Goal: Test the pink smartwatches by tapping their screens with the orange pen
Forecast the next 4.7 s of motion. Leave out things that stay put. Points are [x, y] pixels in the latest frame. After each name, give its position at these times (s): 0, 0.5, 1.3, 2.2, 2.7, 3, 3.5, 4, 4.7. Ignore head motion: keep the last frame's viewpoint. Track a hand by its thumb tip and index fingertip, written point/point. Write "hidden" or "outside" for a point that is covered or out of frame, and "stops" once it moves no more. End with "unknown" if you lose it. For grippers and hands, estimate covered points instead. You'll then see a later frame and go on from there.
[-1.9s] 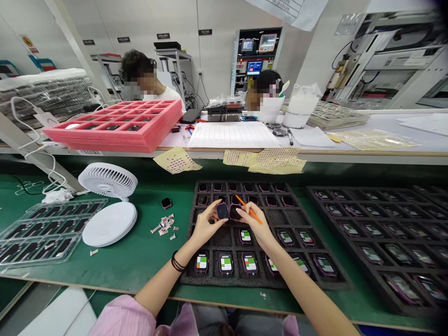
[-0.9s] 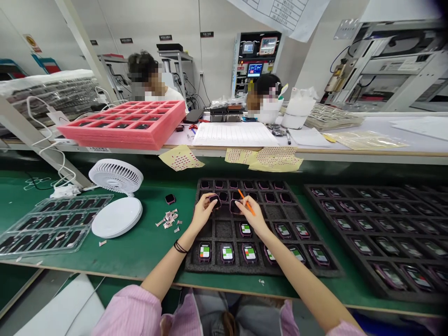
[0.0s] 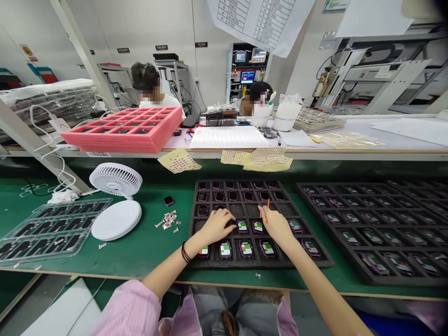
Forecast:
orange pen: [267, 208] [261, 217] [256, 194] [245, 199] [245, 200] [244, 201] [244, 202] [241, 205] [235, 209]
pink smartwatch: [242, 226] [242, 225] [221, 204] [224, 204] [224, 204] [224, 205] [224, 205] [222, 203] [222, 201]
pink smartwatch: [258, 226] [255, 225] [243, 197] [237, 201] stops
left hand: [232, 225]/[234, 220] [242, 235]/[242, 223] [228, 211]/[222, 200] [225, 200]/[225, 198] [227, 203]/[225, 199] [224, 199]/[225, 198] [224, 199]/[225, 198] [221, 196]/[224, 197] [226, 201]/[223, 195]
right hand: [258, 209]/[259, 216] [255, 217]/[250, 218] [245, 192]/[242, 191] [238, 201]/[236, 195] [239, 200]/[237, 196] [238, 201]/[236, 195] [238, 201]/[237, 196] [240, 199]/[238, 196] [236, 204]/[236, 195]

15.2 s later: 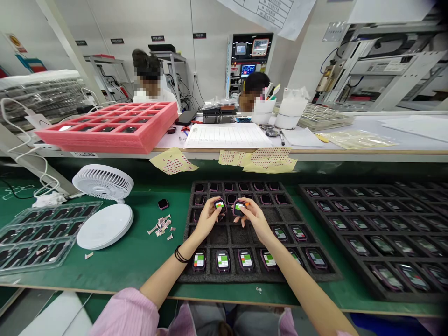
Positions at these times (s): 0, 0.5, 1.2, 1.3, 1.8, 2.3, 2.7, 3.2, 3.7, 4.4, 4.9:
left hand: [222, 206]/[220, 199] [223, 206]/[221, 200] [220, 203]/[223, 204] [220, 203]/[223, 204] [223, 208]/[221, 199] [222, 206]/[222, 203] [224, 207]/[223, 204] [226, 210]/[221, 202] [223, 206]/[221, 208] [223, 207]/[221, 201] [225, 210]/[220, 198]

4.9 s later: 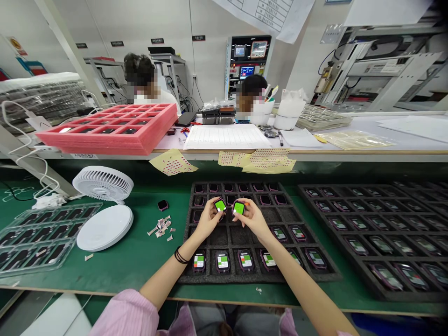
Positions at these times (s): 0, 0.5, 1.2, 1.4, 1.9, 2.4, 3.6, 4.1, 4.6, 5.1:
orange pen: [246, 209] [247, 210] [242, 210] [241, 209] [238, 209] [240, 213] [242, 218] [241, 216] [300, 209] [310, 225]
pink smartwatch: [221, 205] [220, 206] [221, 209] [226, 213] [226, 219] [224, 213] [227, 223] [226, 222] [247, 216] [236, 217]
pink smartwatch: [239, 208] [241, 208] [237, 210] [237, 213] [232, 216] [229, 212] [233, 222] [232, 221] [251, 219] [254, 216]
left hand: [225, 211]/[220, 199] [222, 208]/[219, 199] [229, 217]/[222, 201] [232, 221]/[228, 206] [226, 223]/[233, 210] [230, 219]/[226, 203] [236, 229]/[237, 213] [237, 231]/[237, 212] [257, 231]/[250, 214] [243, 224]/[236, 208]
right hand: [234, 213]/[238, 202] [239, 207]/[240, 202] [238, 207]/[237, 203] [237, 207]/[234, 206] [231, 213]/[226, 207] [236, 208]/[232, 216] [230, 226]/[225, 212] [229, 222]/[227, 211] [295, 203]/[283, 201] [300, 221]/[292, 221]

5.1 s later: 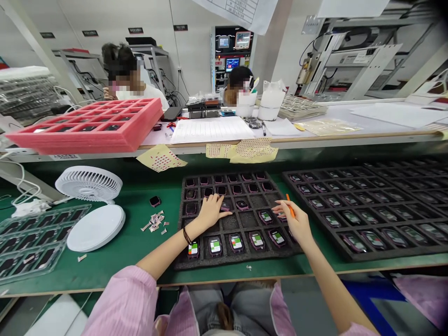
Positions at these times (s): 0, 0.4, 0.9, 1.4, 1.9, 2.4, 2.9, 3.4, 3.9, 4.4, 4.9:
orange pen: [290, 206] [259, 198] [259, 193] [265, 200] [274, 206] [281, 214] [280, 214] [278, 213] [280, 213] [277, 212] [295, 207]
pink smartwatch: [225, 206] [225, 206] [234, 200] [244, 202] [244, 202] [239, 213] [239, 215] [238, 216] [238, 215] [239, 216] [222, 203]
pink smartwatch: [242, 204] [242, 204] [242, 204] [246, 206] [247, 205] [245, 214] [245, 216] [245, 217] [245, 215] [245, 217] [227, 204]
left hand: [232, 213]/[225, 199] [230, 212]/[225, 204] [239, 209]/[233, 199] [246, 212]/[243, 199] [244, 209]/[246, 198] [245, 226]/[243, 203] [245, 227]/[243, 205] [246, 228]/[245, 206] [246, 226]/[244, 204] [246, 227]/[245, 206] [229, 208]/[227, 195]
right hand: [281, 203]/[275, 204] [247, 209]/[246, 202] [252, 193]/[245, 194] [263, 194]/[254, 195] [270, 195]/[263, 206] [275, 199]/[267, 214] [274, 198]/[266, 216] [270, 196]/[263, 215] [272, 197]/[264, 215] [267, 196]/[261, 215] [288, 194]/[274, 204]

